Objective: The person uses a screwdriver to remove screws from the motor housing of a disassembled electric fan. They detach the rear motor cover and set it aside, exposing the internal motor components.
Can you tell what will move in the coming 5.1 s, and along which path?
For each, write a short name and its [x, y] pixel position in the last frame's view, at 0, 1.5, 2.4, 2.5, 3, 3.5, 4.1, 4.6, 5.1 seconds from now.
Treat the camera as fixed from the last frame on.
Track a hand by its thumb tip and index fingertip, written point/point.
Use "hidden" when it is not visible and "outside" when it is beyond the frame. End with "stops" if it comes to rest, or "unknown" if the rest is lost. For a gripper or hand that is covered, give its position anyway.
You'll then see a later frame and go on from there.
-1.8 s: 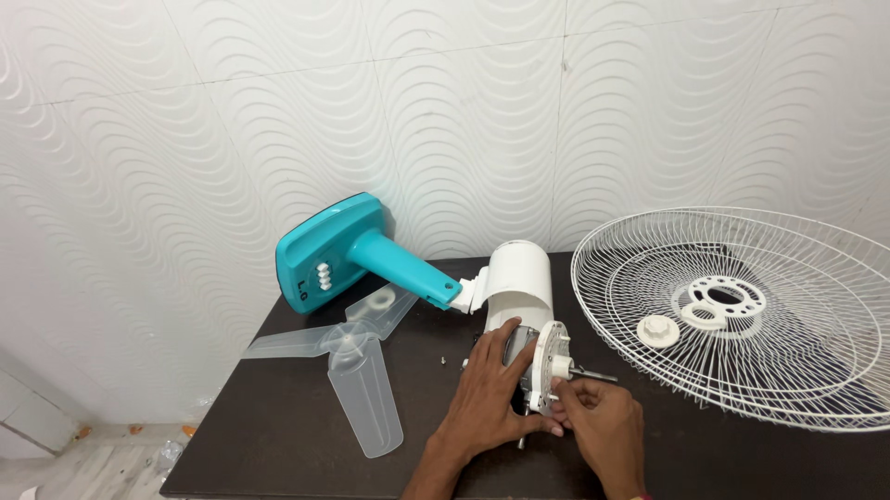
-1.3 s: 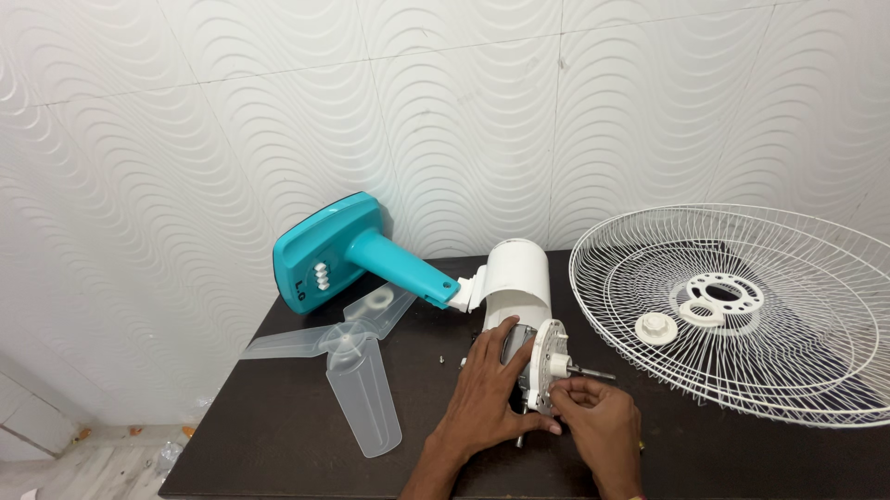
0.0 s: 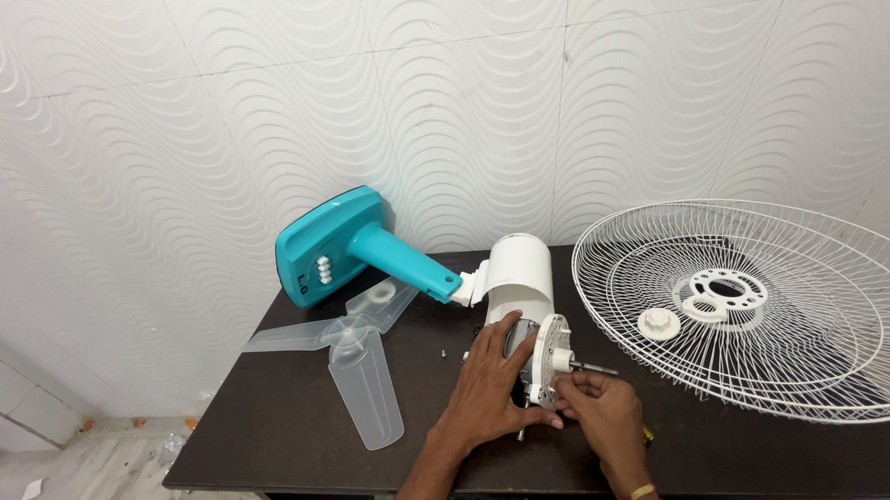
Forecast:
right hand: [559, 378]/[559, 379] [557, 378]/[553, 382] [560, 378]/[565, 379] [559, 379]/[564, 382] [565, 375]/[581, 383] [564, 378]/[594, 379] [563, 375]/[600, 365] [570, 371]/[589, 361] [574, 377]/[609, 365]

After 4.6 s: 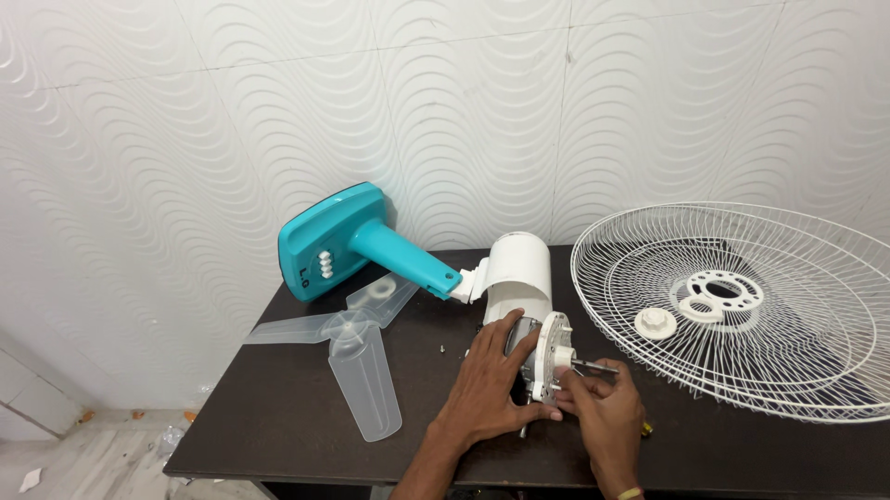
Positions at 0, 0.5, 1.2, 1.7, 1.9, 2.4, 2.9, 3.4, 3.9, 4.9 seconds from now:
yellow-handled screwdriver: [647, 428] [647, 428] [647, 428] [647, 428] [647, 428] [647, 428] [647, 428] [606, 397] [631, 374] [615, 366]
small metal screw: hidden hidden [560, 382] hidden hidden hidden hidden hidden [436, 344] [436, 344]
left hand: [562, 419]/[539, 324] [564, 423]/[542, 324] [552, 393]/[552, 380] [436, 323]/[438, 318] [422, 341]/[424, 337] [431, 342]/[432, 340] [438, 333]/[441, 320] [497, 382]/[495, 319] [548, 414]/[535, 329] [558, 416]/[542, 329]
right hand: [567, 369]/[586, 360] [571, 375]/[606, 364] [567, 383]/[595, 357] [584, 375]/[604, 359] [587, 377]/[609, 362] [590, 376]/[611, 363] [603, 385]/[636, 378] [604, 409]/[616, 399] [630, 383]/[636, 368] [619, 363]/[621, 366]

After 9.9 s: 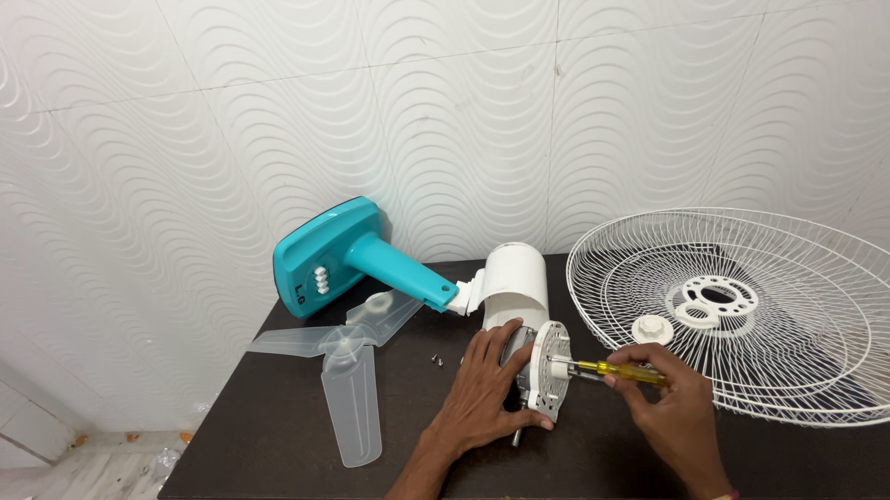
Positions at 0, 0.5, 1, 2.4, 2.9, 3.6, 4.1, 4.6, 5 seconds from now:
yellow-handled screwdriver: [612, 368] [592, 399] [614, 427] [602, 366] [603, 369] [606, 369] [605, 368] [601, 375] [611, 372]
right hand: [605, 374]/[608, 359] [596, 372]/[598, 367] [627, 356]/[617, 389] [613, 367]/[610, 359] [611, 369]/[610, 359] [613, 367]/[612, 361] [608, 375]/[609, 361] [605, 369]/[604, 363] [598, 379]/[603, 362]

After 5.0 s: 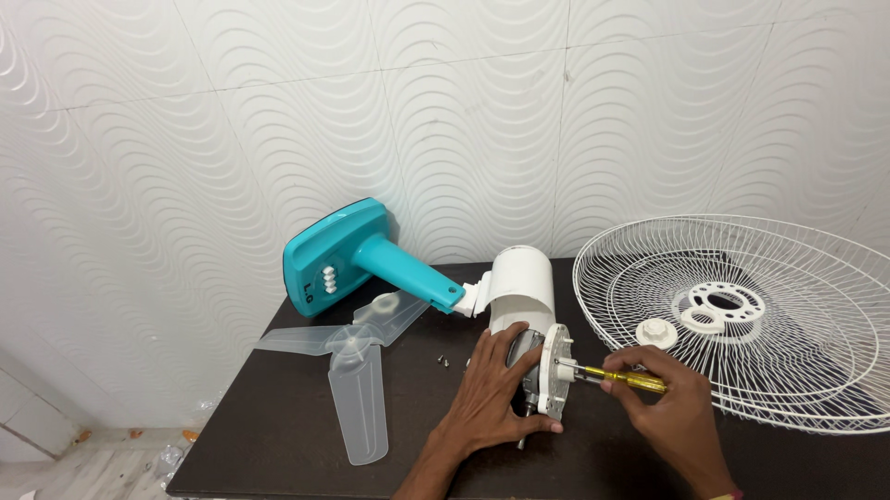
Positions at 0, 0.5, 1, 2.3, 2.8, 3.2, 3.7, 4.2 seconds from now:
yellow-handled screwdriver: [616, 375] [621, 378] [616, 364] [570, 382] [572, 386] [569, 383] [569, 386] [599, 389]
right hand: [603, 382]/[609, 365] [615, 378]/[617, 369] [596, 385]/[611, 359] [565, 367]/[566, 349] [563, 368]/[568, 355] [564, 367]/[571, 357] [567, 363]/[574, 359] [580, 350]/[582, 356]

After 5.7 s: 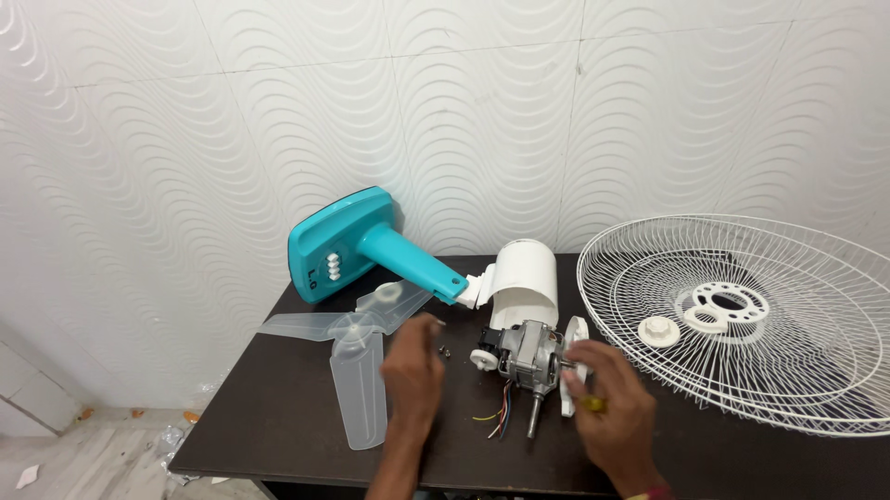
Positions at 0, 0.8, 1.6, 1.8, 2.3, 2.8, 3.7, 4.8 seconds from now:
yellow-handled screwdriver: [588, 401] [579, 395] [586, 399] [594, 413] [588, 416] [659, 441] [614, 419] [596, 401]
grey metal fan motor: [526, 354] [526, 354] [532, 352] [530, 352] [536, 357] [535, 357] [526, 361] [543, 362]
round white motor cover plate: [573, 364] [577, 365] [588, 363] [590, 369] [599, 382] [635, 418] [658, 392] [658, 392]
white cylindrical motor housing: [526, 279] [526, 279] [526, 279] [526, 279] [526, 279] [526, 279] [524, 273] [507, 261]
small metal screw: [441, 322] hidden [427, 346] stops
left hand: [430, 333]/[435, 324] [418, 358]/[418, 334] [541, 386]/[517, 320] [533, 378]/[513, 321] [535, 384]/[521, 325] [538, 386]/[523, 326] [501, 342]/[508, 323] [541, 410]/[523, 323]
right hand: [566, 372]/[570, 355] [542, 410]/[587, 327] [564, 394]/[600, 325] [567, 411]/[609, 337] [557, 416]/[618, 352] [613, 440]/[680, 402] [577, 430]/[600, 401] [578, 402]/[593, 364]

